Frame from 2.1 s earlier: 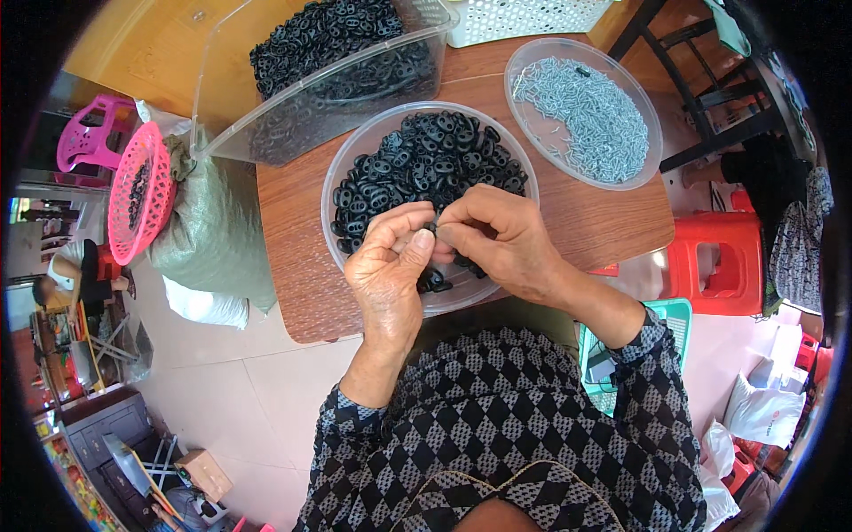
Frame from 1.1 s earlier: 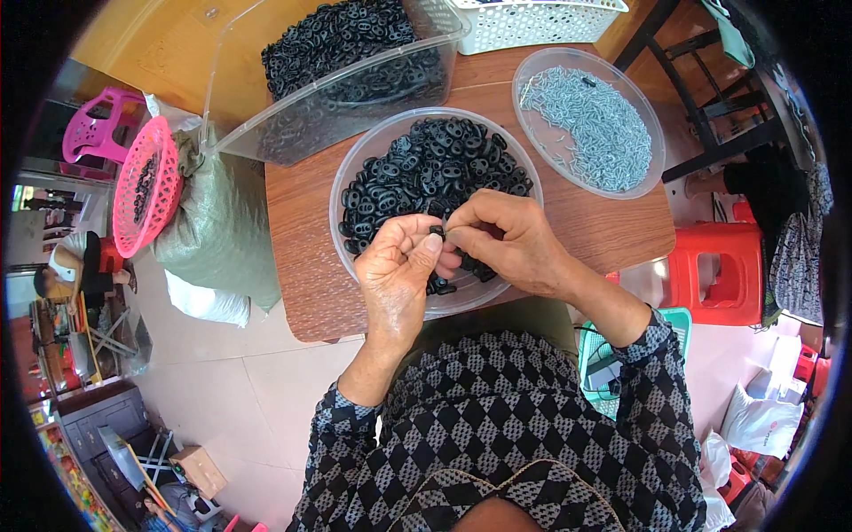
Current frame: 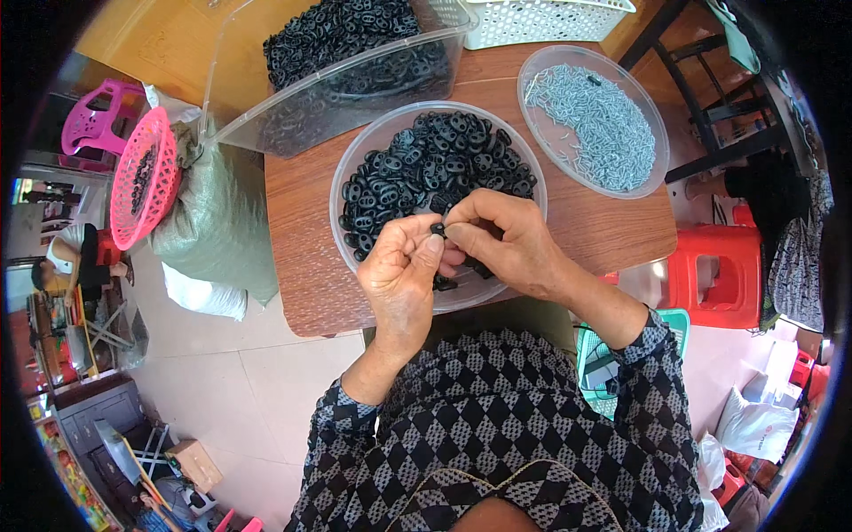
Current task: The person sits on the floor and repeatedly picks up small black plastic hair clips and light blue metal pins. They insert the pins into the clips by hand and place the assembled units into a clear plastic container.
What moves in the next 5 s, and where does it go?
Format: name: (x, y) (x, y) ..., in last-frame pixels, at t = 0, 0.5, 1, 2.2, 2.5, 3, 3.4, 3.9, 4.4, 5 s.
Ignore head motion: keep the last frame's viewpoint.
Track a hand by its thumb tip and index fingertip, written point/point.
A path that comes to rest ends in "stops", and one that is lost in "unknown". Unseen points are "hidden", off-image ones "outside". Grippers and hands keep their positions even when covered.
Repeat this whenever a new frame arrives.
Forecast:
small black plastic clip insert: (438, 230) (440, 232) (422, 224) (431, 222) (426, 224) (400, 219) (416, 226) stops
small metal spring pin: (445, 227) hidden hidden (434, 214) (429, 216) (402, 210) (417, 218) (430, 222) stops
black oval plastic clip shell: hidden hidden hidden (438, 201) (435, 205) (432, 220) (425, 217) (430, 206) stops
left hand: (436, 235)/(438, 219) (438, 237)/(441, 219) (422, 228)/(425, 205) (425, 223)/(421, 209) (419, 226)/(413, 208) (395, 224)/(388, 205) (412, 230)/(405, 215) (423, 232)/(414, 213) (420, 228)/(410, 210) (419, 228)/(406, 209)
right hand: (455, 232)/(456, 230) (463, 230)/(466, 229) (465, 175)/(464, 165) (452, 192)/(443, 191) (447, 201)/(438, 195) (443, 221)/(434, 207) (442, 213)/(430, 211) (442, 202)/(437, 196) stops

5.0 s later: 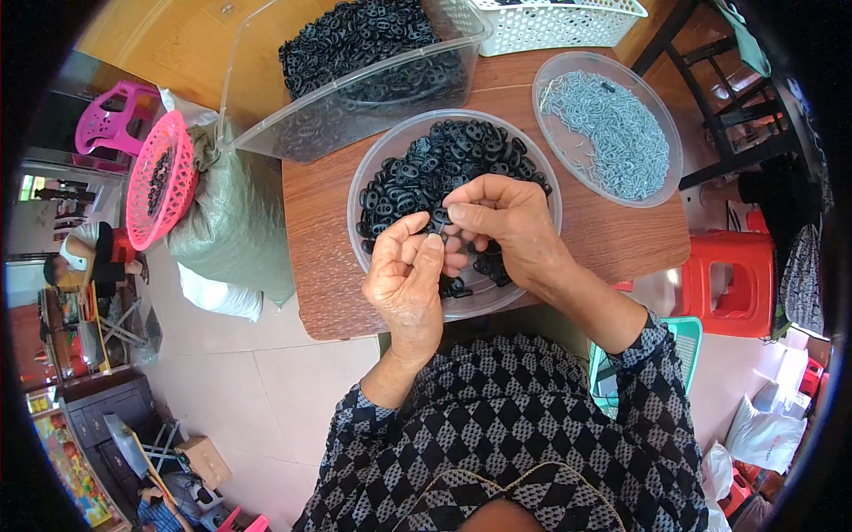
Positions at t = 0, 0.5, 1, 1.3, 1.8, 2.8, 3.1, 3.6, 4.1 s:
black oval plastic clip shell: (442, 217) (442, 219) (440, 222) (442, 221) (443, 222) (450, 223) (450, 227) stops
left hand: (435, 236)/(422, 217) (434, 235)/(424, 215) (437, 233)/(427, 213) (439, 234)/(432, 208) stops
right hand: (456, 210)/(452, 208) (454, 213)/(451, 209) (455, 215)/(453, 215) (458, 213)/(454, 217) (458, 218)/(453, 219) (465, 244)/(462, 212) (468, 243)/(463, 214) (468, 246)/(466, 217) (464, 253)/(465, 221)

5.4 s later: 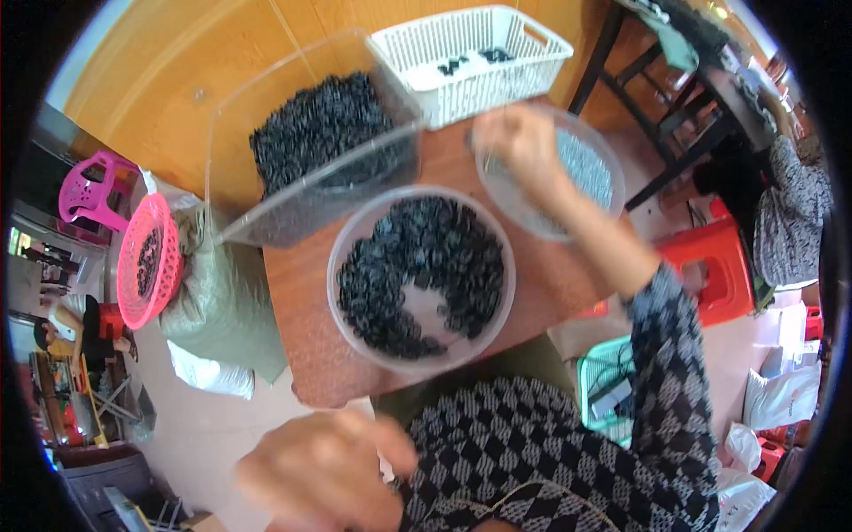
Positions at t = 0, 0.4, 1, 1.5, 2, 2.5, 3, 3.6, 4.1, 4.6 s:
second black plastic clip insert: hidden hidden hidden hidden (432, 282) (425, 276) (429, 285) (434, 296) stops
right hand: (477, 140)/(476, 128) (484, 84)/(488, 75) (433, 254)/(416, 253) (433, 256)/(435, 253) (444, 281)/(445, 278) (454, 269)/(454, 269) (541, 204)/(540, 204) (527, 197)/(522, 193) (516, 194)/(518, 192) (520, 200)/(520, 196)

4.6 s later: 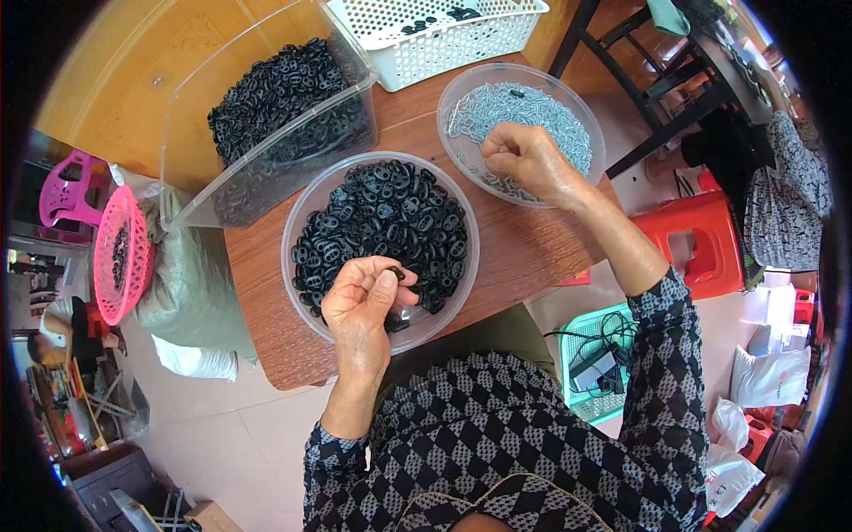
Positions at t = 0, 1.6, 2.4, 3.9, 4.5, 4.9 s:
second black plastic clip insert: (395, 274) (382, 282) (382, 280) (367, 279) (331, 275) (338, 277)
second metal spring pin: hidden (388, 273) (387, 275) hidden (336, 268) (344, 271)
left hand: (392, 270)/(396, 267) (381, 284)/(382, 268) (382, 284)/(381, 270) (367, 283)/(366, 269) (330, 275)/(324, 258) (339, 278)/(333, 261)
right hand: (492, 163)/(493, 159) (400, 273)/(394, 260) (395, 276)/(389, 264) (375, 278)/(389, 279) (395, 230)/(395, 223) (390, 260)/(390, 254)

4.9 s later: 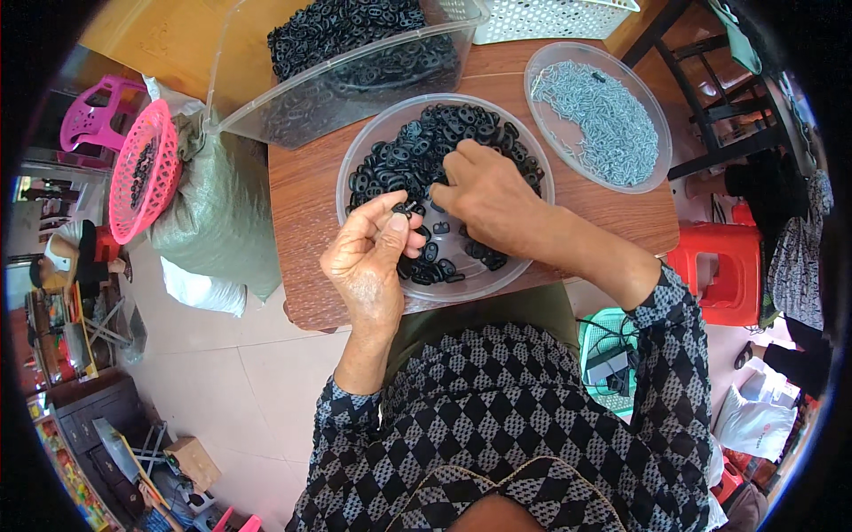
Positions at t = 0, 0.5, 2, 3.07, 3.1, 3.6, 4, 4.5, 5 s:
second black plastic clip insert: (402, 211) (405, 212) (416, 209) (431, 217) stops
second metal spring pin: (410, 206) (413, 207) (422, 203) (431, 210) (431, 210) (429, 210) (430, 210) (429, 210) hidden
left hand: (403, 212)/(399, 194) (404, 214)/(402, 197) (417, 213)/(411, 190) (427, 218)/(417, 207) stops
right hand: (455, 206)/(456, 200) (454, 202)/(461, 196) (447, 205)/(433, 189) (443, 200)/(431, 190) stops

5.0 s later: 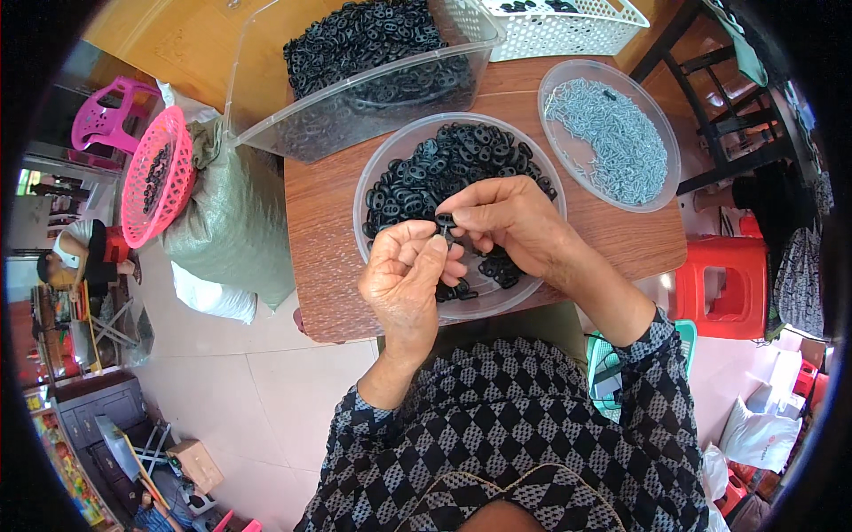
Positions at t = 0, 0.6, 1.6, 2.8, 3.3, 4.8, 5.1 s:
left hand: (437, 238)/(430, 228) (437, 236)/(429, 226) (442, 235)/(426, 214) (449, 234)/(435, 210) (451, 235)/(440, 208) stops

